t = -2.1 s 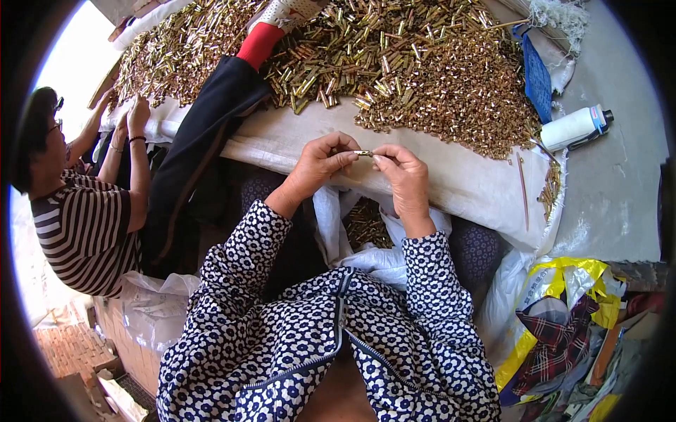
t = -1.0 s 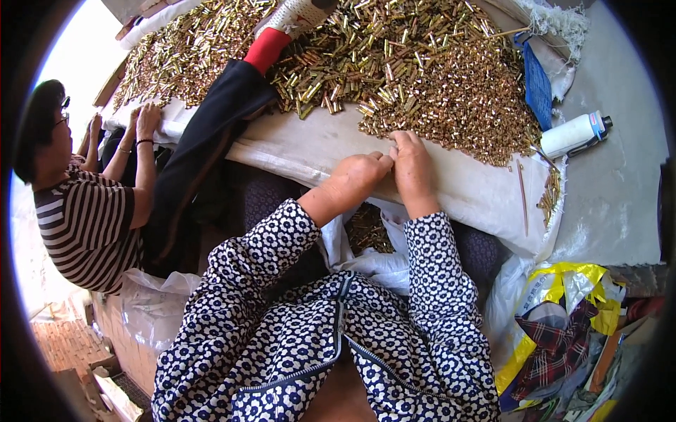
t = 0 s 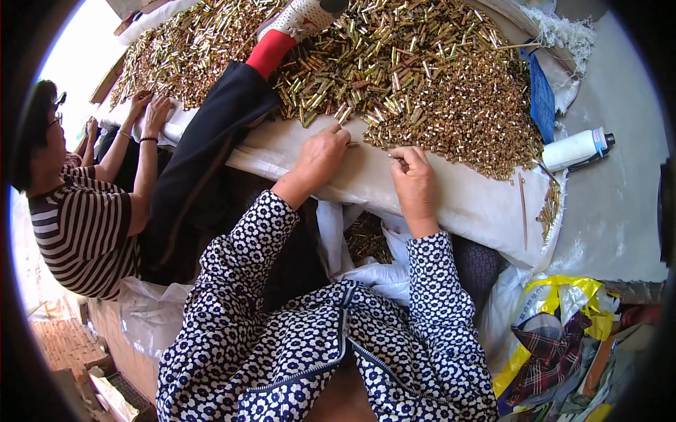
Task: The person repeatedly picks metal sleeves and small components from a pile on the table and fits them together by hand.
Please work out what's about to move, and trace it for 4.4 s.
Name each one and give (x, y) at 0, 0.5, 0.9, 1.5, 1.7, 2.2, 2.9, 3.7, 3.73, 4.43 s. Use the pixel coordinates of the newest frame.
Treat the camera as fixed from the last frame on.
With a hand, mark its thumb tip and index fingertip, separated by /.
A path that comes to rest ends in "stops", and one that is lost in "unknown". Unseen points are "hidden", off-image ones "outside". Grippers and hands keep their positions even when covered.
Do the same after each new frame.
brass-colored metal sleeve: (352, 145) (364, 171) (368, 170) hidden hidden hidden hidden hidden hidden hidden
brass-colored metal sleeve: hidden hidden hidden hidden hidden (359, 143) (375, 173) (383, 209) (383, 209) hidden
left hand: (344, 143)/(343, 139) (359, 174)/(359, 171) (360, 166)/(362, 165) (367, 161)/(367, 160) (342, 117)/(339, 115) (350, 147)/(350, 142) (370, 179)/(370, 174) (377, 216)/(379, 207) (379, 225)/(381, 215) (367, 94)/(357, 74)
right hand: (398, 161)/(395, 156) (379, 176)/(377, 169) (380, 178)/(379, 169) (395, 154)/(393, 146) (391, 152)/(386, 148) (392, 161)/(391, 156) (389, 177)/(390, 169) (405, 202)/(406, 196) (412, 202)/(413, 196) (443, 172)/(445, 160)

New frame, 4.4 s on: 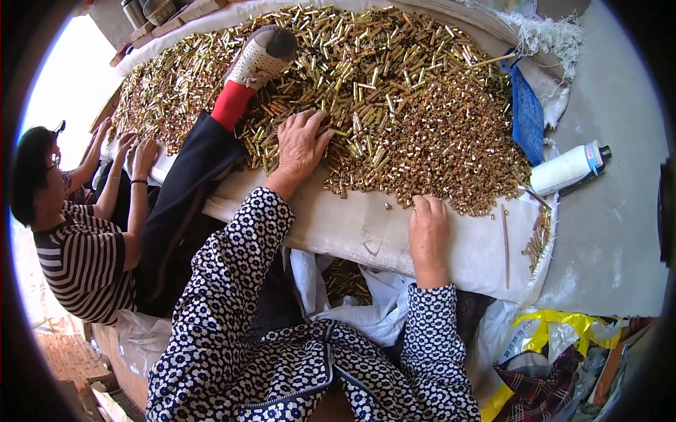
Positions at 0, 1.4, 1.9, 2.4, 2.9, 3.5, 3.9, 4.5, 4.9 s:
brass-colored metal sleeve: hidden hidden hidden (375, 167) (368, 218) (375, 224) hidden hidden hidden
small metal cone nut: hidden hidden hidden (423, 224) (385, 225) (383, 225) hidden hidden hidden
left hand: (332, 132)/(322, 111) (427, 186)/(425, 157) (375, 172)/(374, 160) (375, 173)/(375, 165) (362, 225)/(365, 219) (370, 224)/(370, 219) (382, 240)/(384, 233) (400, 188)/(396, 178) (368, 203)/(371, 192)
right hand: (416, 209)/(419, 196) (421, 220)/(423, 218) (429, 223)/(426, 221) (423, 223)/(424, 221) (388, 230)/(390, 224) (385, 232)/(385, 226) (398, 236)/(398, 229) (424, 218)/(425, 216) (412, 220)/(412, 214)

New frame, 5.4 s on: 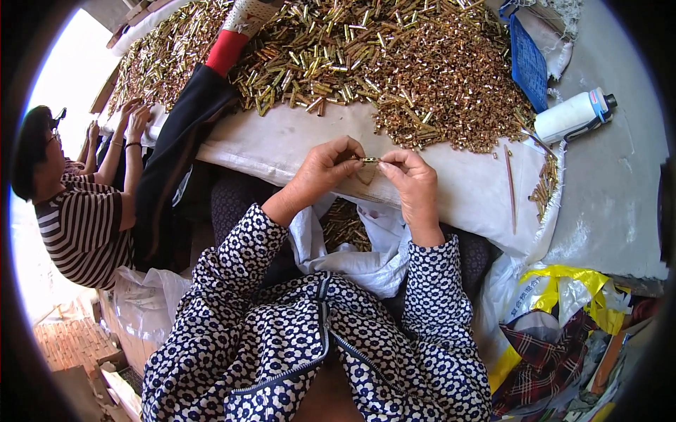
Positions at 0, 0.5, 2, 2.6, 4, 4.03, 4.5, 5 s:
brass-colored metal sleeve: hidden hidden hidden (363, 152) (381, 172) (381, 172) hidden hidden
left hand: (362, 165)/(362, 160) (360, 164)/(360, 159) (413, 124)/(410, 123) (358, 159)/(357, 152) (372, 176)/(374, 168) (375, 177)/(376, 169) (391, 169)/(393, 164) (361, 148)/(364, 150)
right hand: (382, 164)/(383, 158) (380, 166)/(379, 161) (422, 159)/(420, 154) (403, 162)/(402, 158) (387, 176)/(387, 172) (391, 176)/(391, 171) (427, 152)/(429, 149) (424, 161)/(423, 160)

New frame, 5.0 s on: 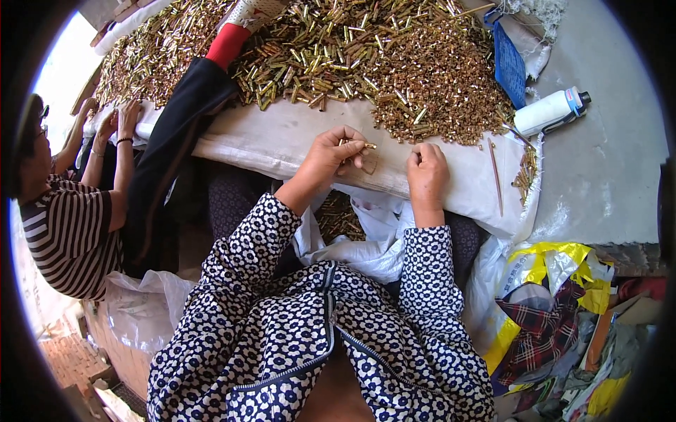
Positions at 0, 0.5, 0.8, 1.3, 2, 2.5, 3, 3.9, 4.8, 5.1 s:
brass-colored metal sleeve: (368, 146) (371, 152) (372, 158) (374, 164) hidden hidden hidden hidden hidden hidden
brass-colored metal sleeve: hidden hidden hidden hidden hidden (321, 115) (352, 155) (353, 157) (362, 161) hidden
left hand: (361, 141)/(363, 143) (362, 146)/(363, 148) (363, 151)/(365, 155) (368, 162)/(367, 164) (332, 129)/(330, 122) (332, 120)/(331, 112) (345, 149)/(348, 146) (342, 144)/(346, 152) (360, 155)/(357, 159) (378, 170)/(368, 166)
right hand: (416, 154)/(416, 153) (377, 161)/(380, 156) (381, 164)/(381, 161) (381, 173)/(382, 169) (414, 155)/(412, 150) (383, 160)/(382, 155) (362, 166)/(365, 157) (366, 164)/(365, 156) (370, 168)/(372, 163) (396, 157)/(397, 151)

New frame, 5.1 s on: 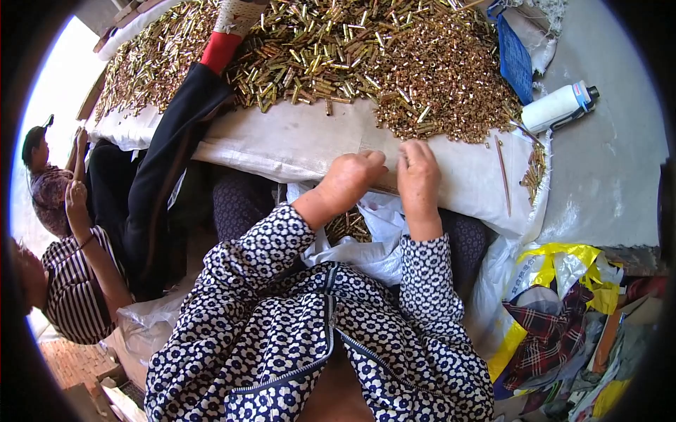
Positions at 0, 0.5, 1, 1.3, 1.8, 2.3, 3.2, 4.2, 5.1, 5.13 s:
brass-colored metal sleeve: hidden (365, 148) (343, 145) (352, 152) (351, 153) (358, 153) hidden hidden hidden hidden
left hand: (383, 171)/(372, 167) (365, 140)/(365, 145) (334, 136)/(339, 141) (337, 141)/(344, 148) (336, 142)/(342, 150) (353, 147)/(352, 150) (332, 116)/(336, 112) (343, 143)/(350, 142) (369, 182)/(370, 174) (368, 181)/(368, 173)
right hand: (401, 156)/(402, 151) (406, 144)/(404, 138) (374, 153)/(374, 151) (365, 157)/(364, 151) (364, 158)/(365, 155) (367, 163)/(368, 160) (417, 147)/(416, 142) (367, 161)/(368, 155) (398, 146)/(398, 136) (398, 146)/(397, 136)

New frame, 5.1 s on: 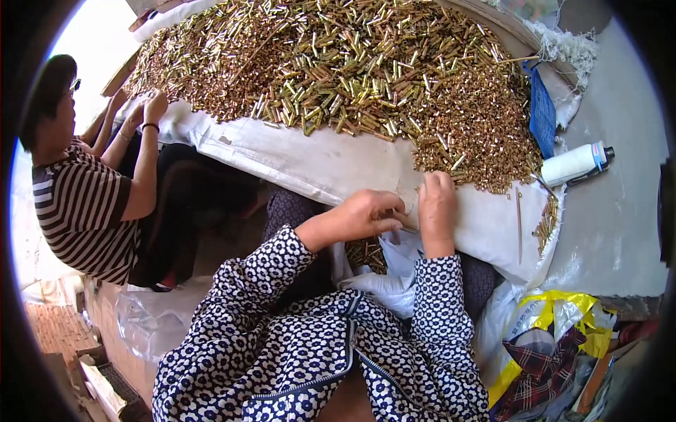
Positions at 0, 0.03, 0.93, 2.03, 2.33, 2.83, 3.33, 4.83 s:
brass-colored metal sleeve: hidden hidden (382, 179) (393, 190) hidden hidden hidden hidden
brass-colored metal sleeve: hidden hidden (367, 141) (367, 141) (367, 141) (367, 141) (367, 141) (385, 187)
left hand: (397, 218)/(399, 210) (397, 217)/(397, 209) (375, 170)/(379, 168) (382, 184)/(386, 181) (391, 198)/(393, 190) (396, 192)/(396, 187) (382, 182)/(380, 173) (375, 177)/(379, 177)
right hand: (426, 185)/(427, 176) (426, 185)/(426, 176) (396, 193)/(397, 189) (403, 200)/(405, 197) (400, 207)/(402, 202) (415, 189)/(414, 183) (416, 188)/(416, 187) (395, 198)/(397, 192)

